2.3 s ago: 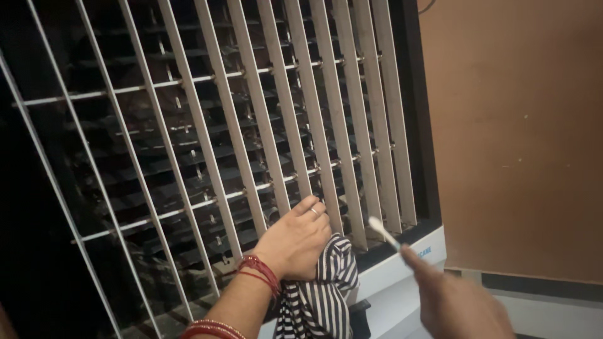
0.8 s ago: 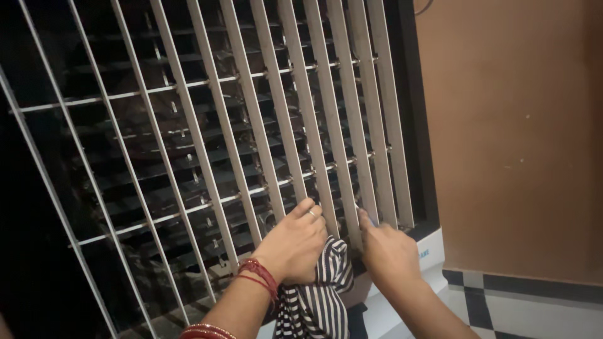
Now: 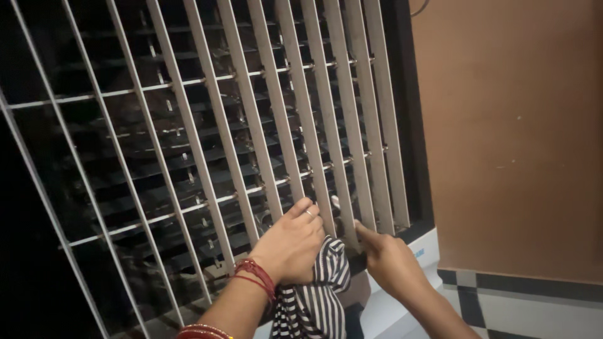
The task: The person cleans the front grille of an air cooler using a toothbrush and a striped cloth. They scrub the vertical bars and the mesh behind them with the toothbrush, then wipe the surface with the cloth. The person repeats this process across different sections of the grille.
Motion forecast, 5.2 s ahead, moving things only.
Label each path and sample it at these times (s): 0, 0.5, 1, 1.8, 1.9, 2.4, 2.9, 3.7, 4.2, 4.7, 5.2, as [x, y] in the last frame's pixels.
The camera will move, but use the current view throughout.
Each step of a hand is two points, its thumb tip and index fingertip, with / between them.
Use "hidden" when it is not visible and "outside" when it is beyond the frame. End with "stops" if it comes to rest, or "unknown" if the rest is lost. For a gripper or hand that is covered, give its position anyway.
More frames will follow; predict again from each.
white and blue toothbrush: [351, 219] [363, 221] [361, 221] [348, 216] [350, 221] [394, 238] [353, 232] [353, 242] stops
black and white striped cloth: [311, 295] [313, 295] [313, 295] [314, 300] [314, 301] [294, 321] [296, 312] [296, 311] [295, 305] stops
left hand: [308, 259]/[311, 233] [309, 259]/[314, 234] [311, 258]/[313, 234] [312, 261]/[315, 238] [310, 262]/[316, 238] [276, 279]/[284, 264] [277, 279]/[281, 259] stops
right hand: [372, 247]/[358, 221] [373, 256]/[366, 219] [375, 249]/[361, 222] [366, 238]/[351, 219] [364, 238]/[350, 220] [415, 259]/[401, 236] [372, 261]/[361, 235] [374, 285]/[357, 245] [364, 261]/[349, 238] [369, 269]/[349, 235] [372, 282]/[360, 244]

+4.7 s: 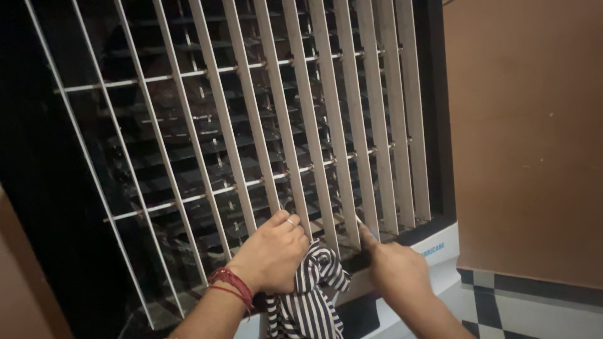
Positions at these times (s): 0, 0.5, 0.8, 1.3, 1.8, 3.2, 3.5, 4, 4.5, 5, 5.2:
white and blue toothbrush: [364, 228] [368, 230] [361, 234] [362, 238] [360, 232] [352, 230] [356, 234] [352, 230] stops
right hand: [384, 262]/[365, 227] [387, 275]/[377, 236] [373, 255]/[361, 230] [374, 259]/[361, 233] [382, 251]/[364, 233] [364, 245]/[358, 234] [380, 252]/[363, 235] [366, 244]/[354, 233] [379, 251]/[357, 233] [374, 250]/[359, 233] [362, 244]/[354, 238]

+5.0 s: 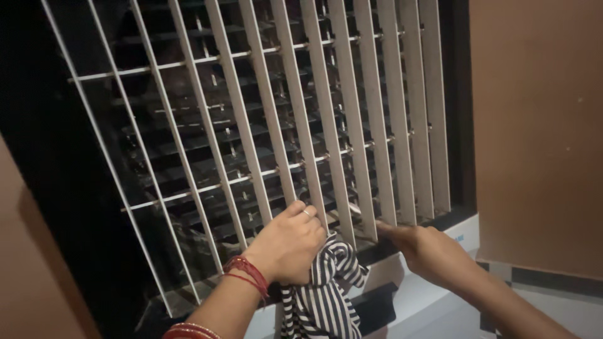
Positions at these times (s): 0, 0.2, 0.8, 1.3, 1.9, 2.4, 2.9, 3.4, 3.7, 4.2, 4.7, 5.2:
white and blue toothbrush: [370, 218] [372, 216] [378, 230] [370, 219] [403, 239] [356, 231] [356, 237] [357, 222] [358, 236] [353, 226] [344, 226] [347, 243]
black and white striped cloth: [321, 292] [323, 294] [324, 303] [320, 303] [311, 314] [307, 316] [311, 310] [316, 305] [316, 300] [313, 305] stops
left hand: [308, 260]/[310, 243] [310, 260]/[312, 239] [308, 263]/[311, 245] [307, 258]/[309, 239] [302, 257]/[311, 244] [295, 254]/[297, 237] [302, 254]/[305, 242] [308, 253]/[309, 241] [305, 254]/[307, 241] stops
right hand: [393, 240]/[377, 222] [381, 233]/[371, 227] [402, 243]/[386, 231] [387, 238]/[374, 225] [443, 272]/[420, 244] [377, 274]/[367, 232] [377, 288]/[368, 241] [362, 254]/[365, 223] [382, 270]/[369, 238] [367, 262]/[362, 227] [365, 263]/[353, 233] [375, 283]/[357, 245]

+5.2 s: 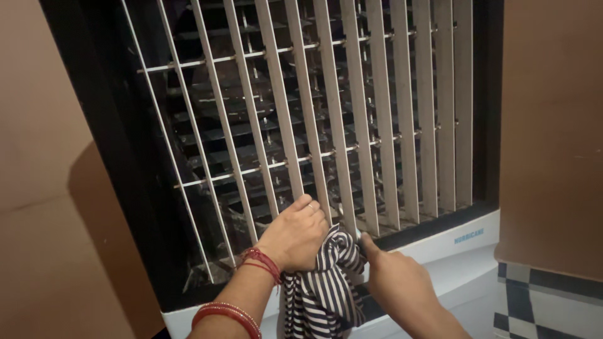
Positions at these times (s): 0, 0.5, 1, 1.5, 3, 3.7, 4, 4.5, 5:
white and blue toothbrush: [357, 233] [361, 216] [357, 222] [363, 231] [360, 229] [354, 226] [344, 221] [348, 216] [366, 230]
black and white striped cloth: [324, 284] [325, 287] [324, 285] [325, 283] [309, 282] stops
left hand: [316, 243]/[317, 231] [318, 242]/[317, 231] [317, 245]/[317, 232] [316, 243]/[316, 232] [292, 243]/[297, 227] [290, 245]/[294, 226] [290, 245]/[292, 229] [288, 246]/[292, 228] [294, 244]/[298, 227]
right hand: [381, 269]/[366, 234] [378, 245]/[364, 215] [356, 261]/[364, 225] [391, 272]/[373, 230] [399, 263]/[370, 225] [375, 247]/[366, 233] [362, 235]/[352, 223] [383, 249]/[357, 217] [392, 247]/[374, 230]

